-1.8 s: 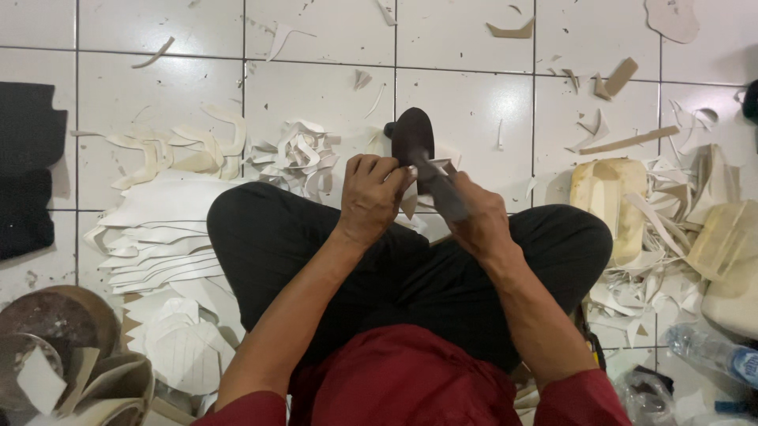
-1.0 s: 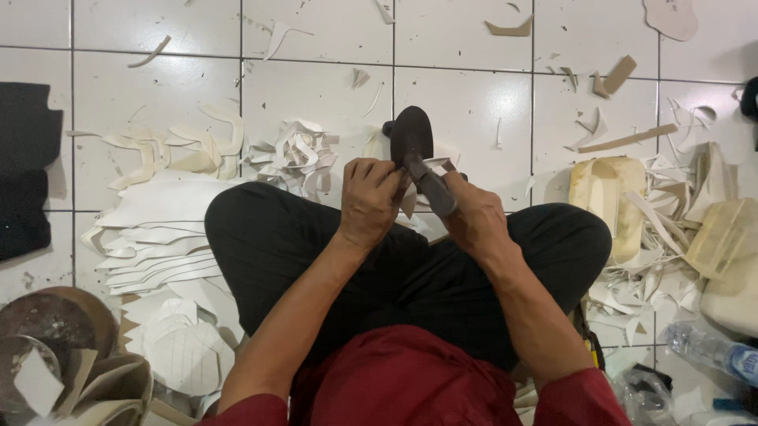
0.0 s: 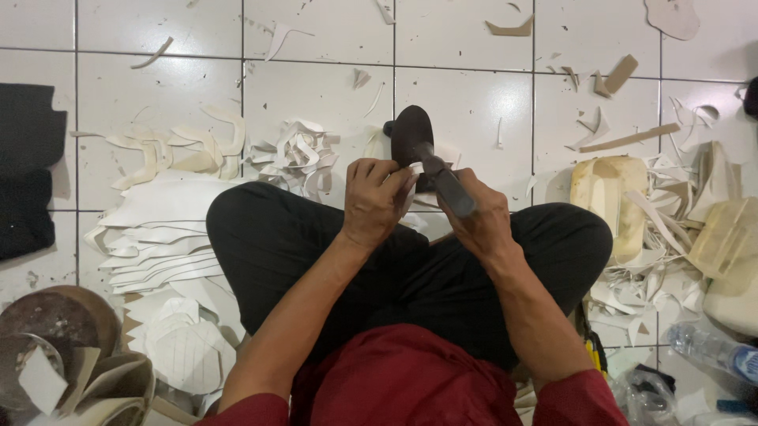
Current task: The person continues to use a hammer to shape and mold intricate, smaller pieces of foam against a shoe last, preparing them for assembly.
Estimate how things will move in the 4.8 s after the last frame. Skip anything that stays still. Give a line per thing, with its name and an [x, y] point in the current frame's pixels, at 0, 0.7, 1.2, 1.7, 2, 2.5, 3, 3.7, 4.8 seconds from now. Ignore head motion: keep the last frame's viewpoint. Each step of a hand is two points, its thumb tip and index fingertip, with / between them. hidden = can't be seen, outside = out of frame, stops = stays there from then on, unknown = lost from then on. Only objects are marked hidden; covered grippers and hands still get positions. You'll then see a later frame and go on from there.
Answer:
cobbler's hammer: [448, 185] [436, 183] [432, 186] [439, 184] [440, 182] [434, 185] [443, 175] stops

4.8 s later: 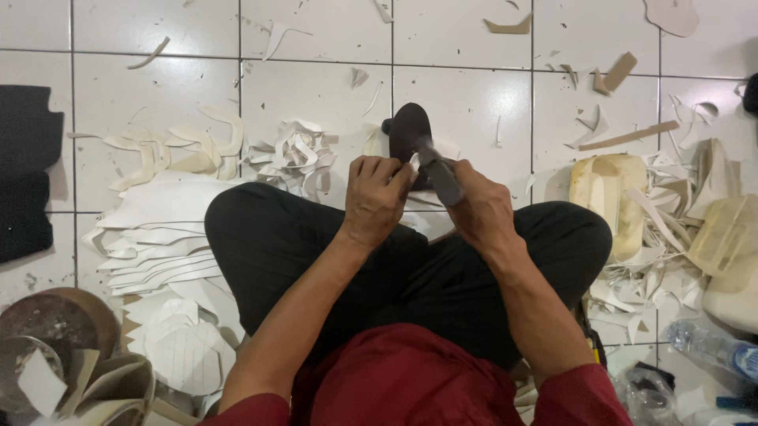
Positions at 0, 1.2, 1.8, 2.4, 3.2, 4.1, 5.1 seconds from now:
small white foam strip: [415, 162] [415, 162] [417, 161] [415, 166] [420, 160] [429, 146] [426, 144]
left hand: [416, 176]/[410, 175] [415, 172]/[409, 166] [413, 179]/[408, 179] [412, 181]/[404, 180] [409, 180]/[402, 186] [415, 177]/[402, 183] [411, 181]/[395, 181]
right hand: [451, 198]/[455, 189] [446, 199]/[457, 189] [447, 191]/[462, 187] [442, 201]/[454, 195] [449, 216]/[453, 199] [446, 207]/[451, 199] [441, 210]/[442, 199]

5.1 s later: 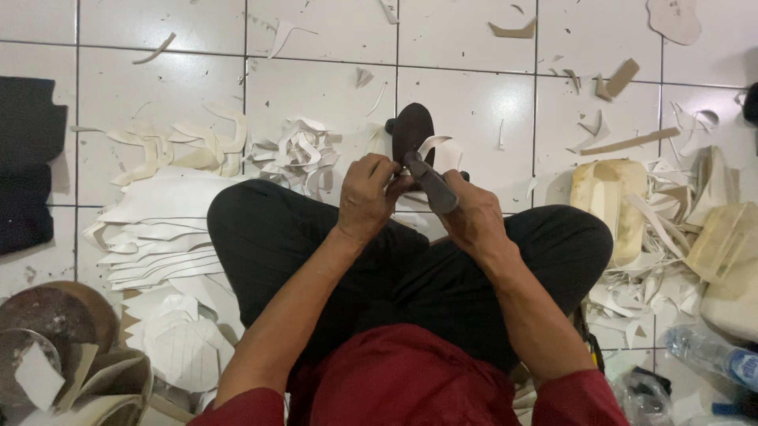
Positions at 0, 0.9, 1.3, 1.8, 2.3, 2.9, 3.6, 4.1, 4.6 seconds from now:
cobbler's hammer: [431, 185] [423, 190] [495, 161] [524, 150] [488, 149] [445, 132] [484, 139] [477, 130] [477, 133]
dark iron shoe last: [412, 131] [412, 131] [412, 131] [412, 131] [412, 131] [412, 154] [451, 158] stops
small white foam strip: [429, 146] [427, 149] [422, 164] [354, 129] [335, 123] stops
pile of folded white foam strips: [298, 154] [298, 154] [298, 154] [298, 154] [298, 154] [292, 156] [255, 141] [275, 139] [275, 139]
small triangular foam scrap: [364, 77] [364, 77] [364, 77] [364, 77] [364, 77] [364, 77] [364, 77] [359, 76] [395, 76]
left hand: [415, 181]/[399, 181] [404, 182]/[392, 191] [413, 180]/[406, 180] [330, 165]/[327, 166] [351, 214]/[341, 211] [356, 196]/[355, 158] [319, 172]/[305, 128] [374, 121]/[369, 89] [387, 151]/[388, 146]
right hand: [444, 211]/[445, 200] [435, 217]/[442, 207] [470, 170]/[479, 178] [497, 167]/[494, 174] [467, 167]/[470, 172] [404, 167]/[425, 154] [442, 164]/[465, 156] [440, 160]/[457, 150] [441, 162]/[457, 152]

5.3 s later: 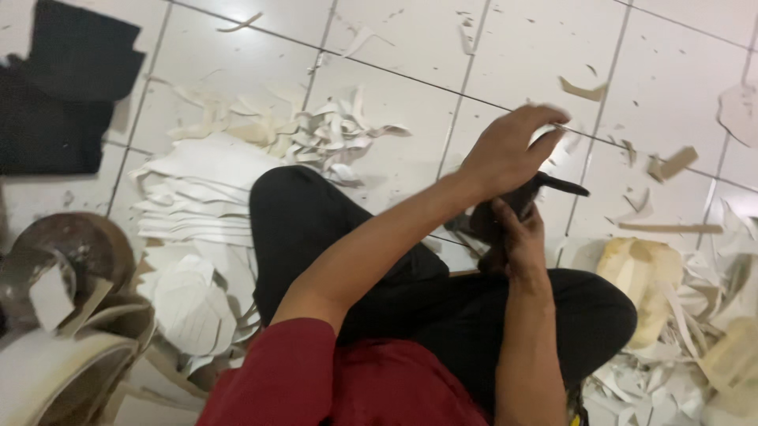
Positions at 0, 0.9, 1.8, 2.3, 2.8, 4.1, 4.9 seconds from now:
cobbler's hammer: [533, 189] [529, 200] [530, 195] [538, 202] [573, 233] [581, 241] [549, 205]
dark iron shoe last: [490, 215] [481, 218] [484, 214] [494, 211] [492, 225] [492, 225] [503, 196]
left hand: [563, 141]/[571, 122] [168, 225]/[154, 209] [197, 167]/[190, 153] [283, 165]/[276, 169] [267, 271]/[236, 241] [323, 276]/[322, 262] [409, 201]/[408, 179]
right hand: [494, 205]/[507, 197] [492, 214]/[503, 205] [492, 208]/[503, 206] [508, 199]/[517, 203] [529, 228]/[546, 237] [520, 242]/[546, 254] [509, 198]/[512, 204]

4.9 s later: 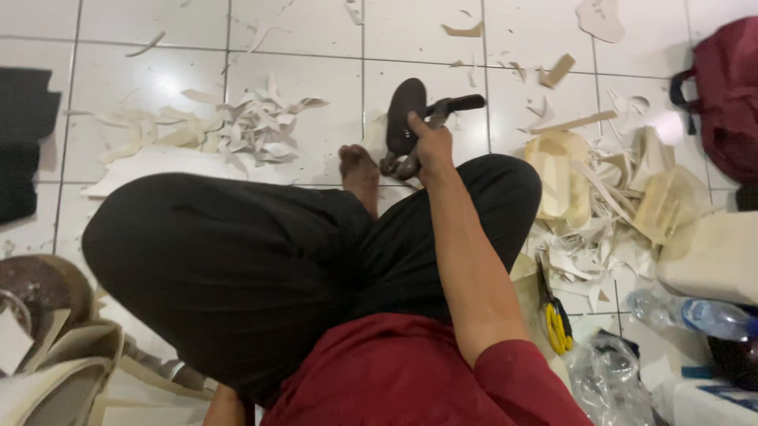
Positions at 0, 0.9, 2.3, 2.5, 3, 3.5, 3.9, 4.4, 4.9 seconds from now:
cobbler's hammer: [441, 112] [434, 132] [415, 126] [416, 128] [422, 131] [421, 127] [435, 134] [415, 106] [405, 99]
dark iron shoe last: [404, 120] [399, 152] [369, 137] [370, 136] [377, 139] [373, 128] [376, 116] stops
bunch of curved cream foam pieces: [189, 123] [189, 123] [176, 121] [176, 120] [107, 89] [139, 73] [213, 94] [290, 115] [303, 102]
left hand: [337, 161]/[331, 144] [271, 285]/[260, 265] [205, 150]/[193, 143] [192, 143]/[191, 141] [107, 94]/[99, 90] [112, 60]/[105, 68] [189, 89]/[186, 69] [287, 111]/[300, 104] [284, 99]/[286, 99]
right hand: [404, 113]/[416, 126] [401, 147]/[416, 149] [395, 148]/[404, 148] [399, 147]/[404, 147] [407, 152]/[413, 148] [401, 146]/[407, 146] [426, 147]/[426, 159] [365, 151]/[390, 134] [350, 139]/[379, 132]

